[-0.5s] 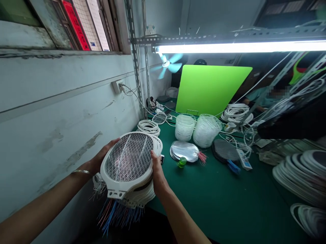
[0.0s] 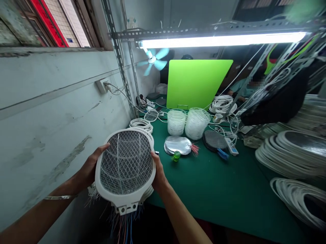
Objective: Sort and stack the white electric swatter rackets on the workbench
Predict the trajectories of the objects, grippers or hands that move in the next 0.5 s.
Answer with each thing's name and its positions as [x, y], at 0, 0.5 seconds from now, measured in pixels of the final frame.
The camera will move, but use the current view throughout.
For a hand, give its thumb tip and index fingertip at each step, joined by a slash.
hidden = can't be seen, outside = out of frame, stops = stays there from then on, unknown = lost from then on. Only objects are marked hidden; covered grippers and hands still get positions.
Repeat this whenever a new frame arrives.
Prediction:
bunch of white swatter racket heads: [126, 165] [193, 193]

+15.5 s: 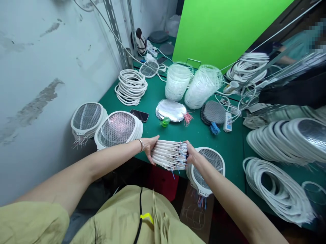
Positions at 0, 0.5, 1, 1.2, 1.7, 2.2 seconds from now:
bunch of white swatter racket heads: [170, 155] [172, 144] [169, 148] stops
left hand: [160, 135]/[165, 150] [161, 137]/[156, 129] [162, 140]/[161, 134] [162, 140]/[161, 134] unknown

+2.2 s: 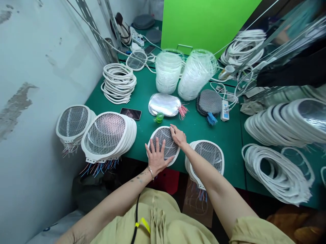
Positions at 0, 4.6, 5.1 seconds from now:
bunch of white swatter racket heads: [164, 144] [226, 170] [223, 168]
left hand: [173, 155]/[165, 139] [205, 138]/[203, 136] [87, 130]/[90, 127]
right hand: [169, 128]/[171, 125] [241, 162]/[225, 157] unknown

